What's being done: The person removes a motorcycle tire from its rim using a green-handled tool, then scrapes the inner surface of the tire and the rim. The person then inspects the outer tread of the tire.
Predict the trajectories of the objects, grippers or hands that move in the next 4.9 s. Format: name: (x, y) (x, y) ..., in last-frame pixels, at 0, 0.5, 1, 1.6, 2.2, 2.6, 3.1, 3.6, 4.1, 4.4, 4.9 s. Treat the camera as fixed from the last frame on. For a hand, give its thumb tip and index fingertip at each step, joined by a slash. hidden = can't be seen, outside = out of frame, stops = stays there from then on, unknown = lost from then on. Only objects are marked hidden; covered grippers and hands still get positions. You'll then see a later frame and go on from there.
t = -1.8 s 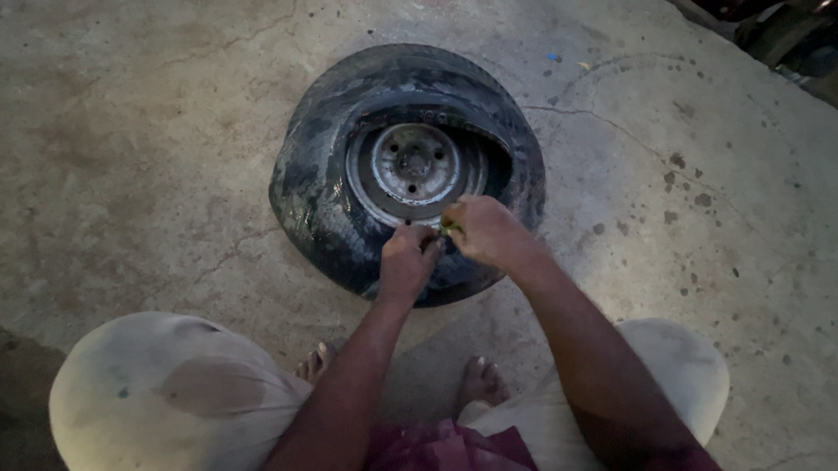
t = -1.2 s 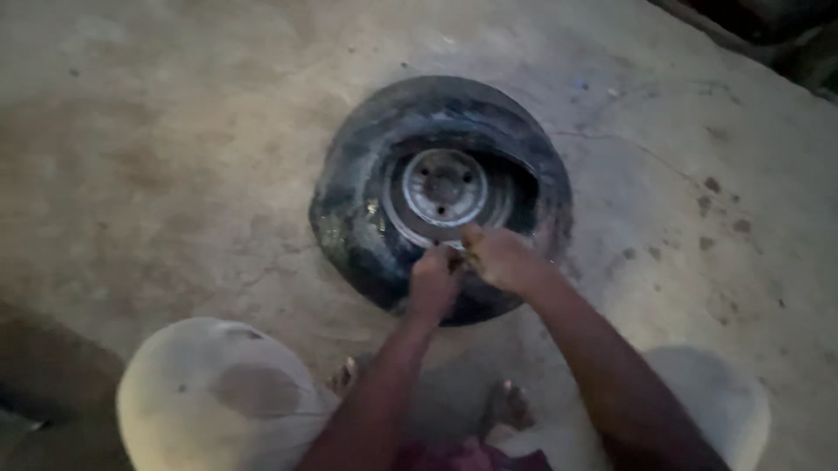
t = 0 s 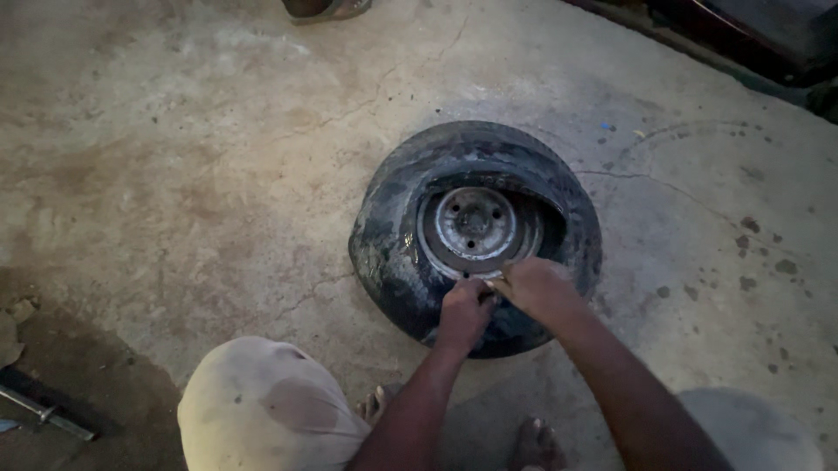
green-handled screwdriver: (498, 285) (504, 280) (500, 279) (504, 275) (491, 278) (493, 276) (491, 276) (489, 278) (494, 269) (524, 246) (518, 254)
black rubber inner tube: (461, 249) (465, 253) (468, 257) (477, 255) (444, 249) stops
left hand: (494, 300)/(488, 290) (492, 298)/(487, 291) (494, 299)/(486, 294) (496, 296)/(487, 291) (461, 274)/(464, 265) (450, 264)/(454, 257) (452, 263)/(450, 257) (453, 265)/(453, 257) (464, 268)/(464, 262) (475, 279)/(472, 273) (483, 290)/(476, 284)
right hand: (496, 284)/(512, 277) (503, 287)/(503, 270) (502, 279)/(513, 269) (501, 278)/(510, 270) (490, 286)/(503, 278) (490, 283)/(500, 276) (497, 285)/(499, 274) (488, 288)/(484, 268) (493, 273)/(495, 259) (514, 250)/(520, 239) (507, 259)/(512, 247)

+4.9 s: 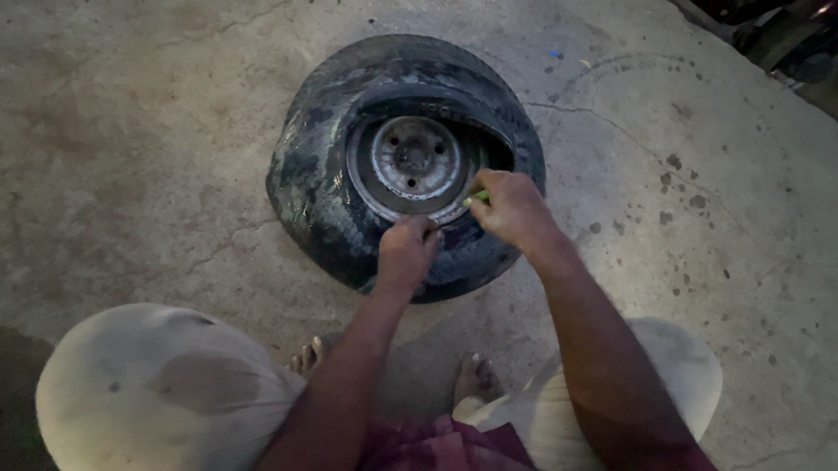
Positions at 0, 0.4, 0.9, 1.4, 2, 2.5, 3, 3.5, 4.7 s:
green-handled screwdriver: (479, 196) (475, 199) (462, 216) (455, 217) (446, 221) (448, 217) stops
black rubber inner tube: (392, 183) (392, 181) (391, 185) (392, 184) (396, 185) (399, 186) stops
right hand: (468, 202)/(474, 189) (464, 206)/(471, 191) (455, 224)/(453, 210) (450, 225)/(450, 212) (441, 222)/(452, 215) (441, 223)/(457, 211) (441, 224)/(454, 209) (446, 218)/(450, 201) (446, 217)/(452, 201)

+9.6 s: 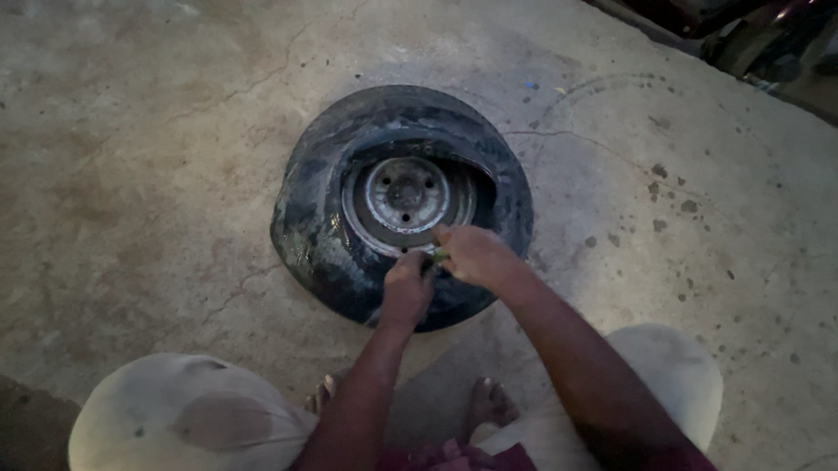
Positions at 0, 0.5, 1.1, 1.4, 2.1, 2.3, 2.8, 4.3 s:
green-handled screwdriver: (440, 254) (437, 254) (499, 234) (516, 237) (750, 258) (769, 272) (487, 252) hidden
black rubber inner tube: (389, 221) (384, 220) (391, 221) (435, 217) (594, 231) (661, 252) (632, 306) (632, 306)
tire on metal rim: (406, 196) (406, 196) (406, 196) (406, 196) (406, 196) (406, 196) (407, 214) (542, 147)
left hand: (434, 265)/(427, 259) (430, 263)/(423, 253) (340, 258)/(329, 265) (444, 277)/(432, 254) outside outside (308, 186)/(294, 204) (574, 158)/(513, 86)
right hand: (440, 258)/(446, 244) (432, 256)/(441, 246) (492, 208)/(479, 213) (513, 203)/(493, 213) (713, 258)/(718, 249) (722, 264)/(752, 256) (486, 252)/(489, 223) (550, 251)/(560, 244)

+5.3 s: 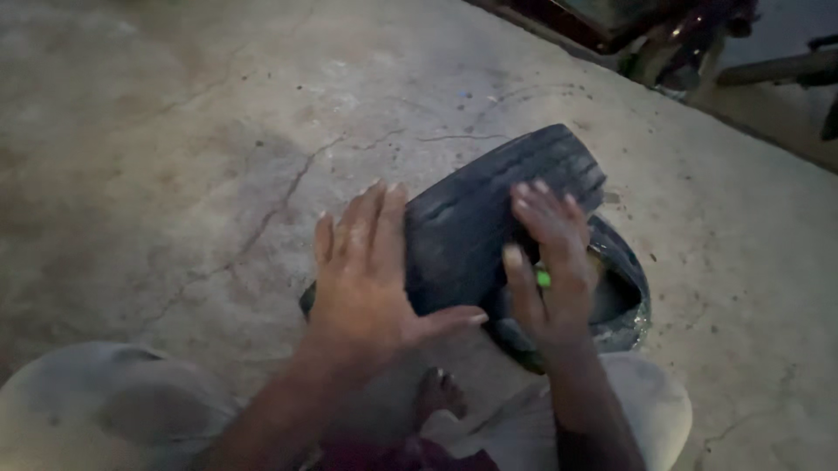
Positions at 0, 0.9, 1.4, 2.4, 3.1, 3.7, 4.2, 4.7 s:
green-handled screwdriver: (542, 279) (557, 216) (500, 295) (517, 282) (506, 280) (492, 285) (466, 293) (412, 287)
tire on metal rim: (456, 235) (376, 273) (343, 300) (320, 316) (315, 318) (320, 317) (298, 366) (288, 418)
left hand: (471, 319)/(387, 196) (378, 364)/(320, 226) (401, 379)/(308, 237) (350, 405)/(254, 250) (349, 424)/(250, 257) (308, 424)/(217, 257) (344, 421)/(242, 270) (331, 423)/(228, 269)
right hand: (516, 249)/(524, 205) (526, 196)/(522, 171) (468, 266)/(471, 233) (473, 254)/(473, 223) (473, 251)/(470, 227) (455, 259)/(453, 235) (431, 270)/(426, 241) (387, 276)/(384, 250)

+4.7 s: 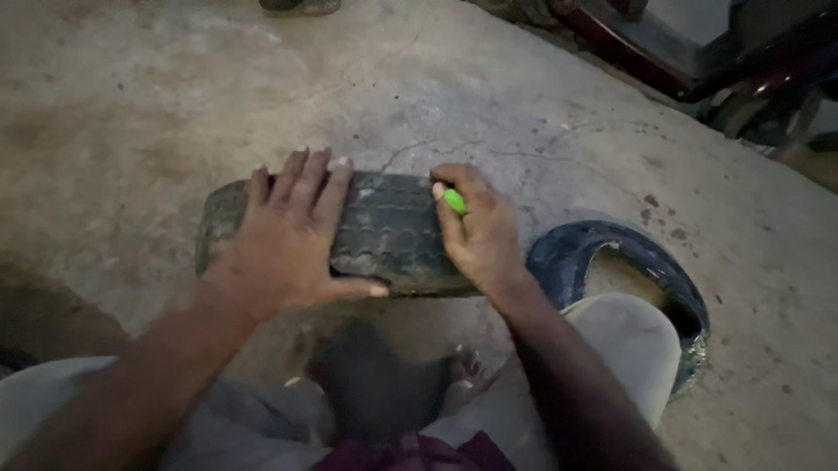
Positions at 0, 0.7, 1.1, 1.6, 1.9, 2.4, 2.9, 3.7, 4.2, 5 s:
green-handled screwdriver: (454, 200) (535, 161) (487, 197) (483, 199) (486, 201) (495, 161) (466, 168) (457, 183) (435, 175) (424, 184)
tire on metal rim: (360, 235) (365, 209) (354, 196) (354, 199) (355, 200) (356, 196) (331, 193) (318, 194) (297, 182) (282, 168)
left hand: (376, 293)/(333, 160) (385, 283)/(346, 148) (387, 270)/(353, 148) (391, 278)/(356, 147) (386, 281)/(353, 145) (344, 262)/(305, 134) (358, 249)/(329, 130) (337, 236)/(290, 118) (300, 178)/(264, 110) (174, 125)/(92, 87)
right hand: (437, 187)/(438, 169) (511, 160)/(506, 148) (473, 207)/(466, 185) (463, 209)/(461, 189) (476, 211)/(459, 190) (480, 150)/(479, 138) (454, 162)/(454, 146) (443, 170)/(443, 157) (427, 173)/(428, 154) (408, 179)/(407, 161)

